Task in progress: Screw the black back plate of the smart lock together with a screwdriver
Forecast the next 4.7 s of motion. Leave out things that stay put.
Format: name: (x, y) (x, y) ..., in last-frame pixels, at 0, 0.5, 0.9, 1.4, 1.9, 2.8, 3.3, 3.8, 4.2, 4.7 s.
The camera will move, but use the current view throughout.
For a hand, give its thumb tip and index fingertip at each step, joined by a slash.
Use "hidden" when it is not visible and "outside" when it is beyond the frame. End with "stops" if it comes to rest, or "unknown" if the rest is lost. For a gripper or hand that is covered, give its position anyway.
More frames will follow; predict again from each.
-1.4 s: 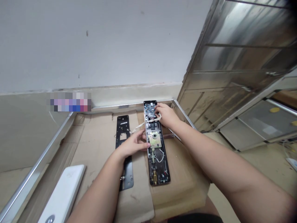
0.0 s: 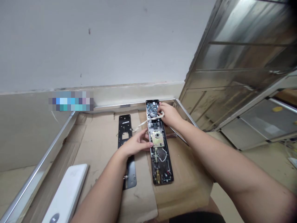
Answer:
white connector cable: (149, 120) (149, 121) (148, 122) (148, 125) (139, 118) (134, 131) (140, 135) stops
left hand: (153, 145)/(153, 129) (153, 144)/(152, 129) (153, 144)/(152, 129) (152, 143)/(147, 126) (130, 121)/(134, 121) (139, 130)/(132, 122) (139, 134)/(138, 130) (141, 136)/(141, 132) stops
right hand: (161, 113)/(158, 114) (160, 113)/(157, 115) (161, 113)/(157, 114) (160, 112)/(159, 111) (158, 112)/(157, 113) (147, 138)/(150, 137) (156, 126)/(157, 126) stops

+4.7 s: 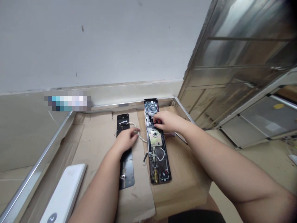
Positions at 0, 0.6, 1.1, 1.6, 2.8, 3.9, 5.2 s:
white connector cable: (139, 134) (136, 134) (127, 124) (113, 117) (127, 122) (151, 120) (153, 126)
left hand: (138, 136)/(141, 131) (138, 136)/(141, 135) (133, 126)/(133, 125) (113, 121)/(111, 118) (130, 127)/(131, 126) (141, 131)/(144, 132) (148, 134)/(145, 123)
right hand: (156, 126)/(156, 125) (156, 126)/(156, 125) (155, 121)/(154, 121) (154, 120)/(153, 120) (151, 128)/(149, 125) (161, 105)/(157, 105) (161, 109)/(162, 109)

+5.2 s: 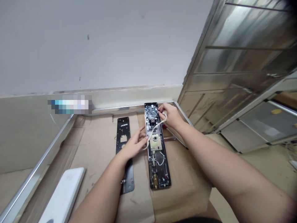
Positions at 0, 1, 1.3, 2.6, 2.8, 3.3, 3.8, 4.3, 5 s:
left hand: (148, 138)/(145, 127) (152, 150)/(149, 127) stops
right hand: (161, 113)/(162, 113) (158, 117)/(158, 116) (159, 118)/(158, 118) (160, 119)/(159, 118) (160, 119)/(159, 118) (161, 119)/(160, 118) (160, 119)/(158, 118) stops

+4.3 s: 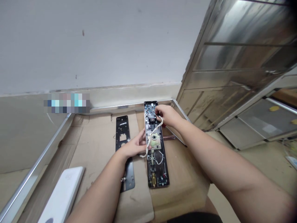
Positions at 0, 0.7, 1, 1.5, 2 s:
white connector cable: (151, 134) (151, 134) (149, 136) (142, 134) (158, 111)
left hand: (151, 148)/(149, 125) (151, 148)/(149, 126) (151, 148)/(148, 127) (143, 140)/(147, 133) (148, 138)/(147, 132)
right hand: (159, 117)/(157, 115) (159, 118)/(155, 116) (162, 124)/(156, 121) (157, 125)/(155, 124) (157, 127)/(161, 125)

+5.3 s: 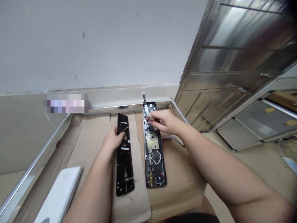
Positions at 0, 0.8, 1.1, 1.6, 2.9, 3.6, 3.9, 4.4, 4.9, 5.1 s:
white connector cable: (148, 112) (149, 110) (144, 118) (141, 134) (130, 139) (139, 155) (141, 154) (142, 155) stops
black lock back plate: hidden (126, 148) (119, 149) (104, 149) (138, 152) (146, 152) (148, 148) (152, 146) stops
right hand: (150, 123)/(150, 123) (151, 122)/(153, 122) (148, 125)/(154, 129) (148, 136)/(157, 138) (147, 128)/(144, 124) (142, 133)/(141, 132) (144, 129)/(145, 128) (148, 124)/(148, 124) (149, 124)/(148, 124) (151, 124)/(150, 125)

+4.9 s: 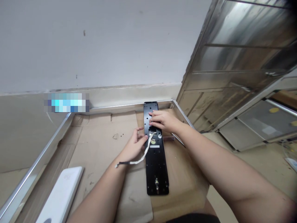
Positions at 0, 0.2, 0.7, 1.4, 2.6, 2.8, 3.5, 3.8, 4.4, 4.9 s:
left hand: (149, 135)/(144, 129) (150, 136)/(147, 130) (149, 135)/(147, 130) (151, 138)/(148, 131) (155, 142)/(151, 136) (155, 143)/(152, 135) (155, 155)/(154, 135) (156, 151)/(153, 135) (154, 144)/(153, 136) (157, 148)/(152, 134)
right hand: (151, 124)/(149, 124) (153, 124)/(152, 125) (152, 121)/(150, 122) (153, 120)/(151, 123) (156, 116)/(155, 117) (156, 116)/(155, 117) (154, 117)/(154, 119) (153, 119)/(153, 120) (153, 118)/(154, 119) (154, 140)/(151, 135)

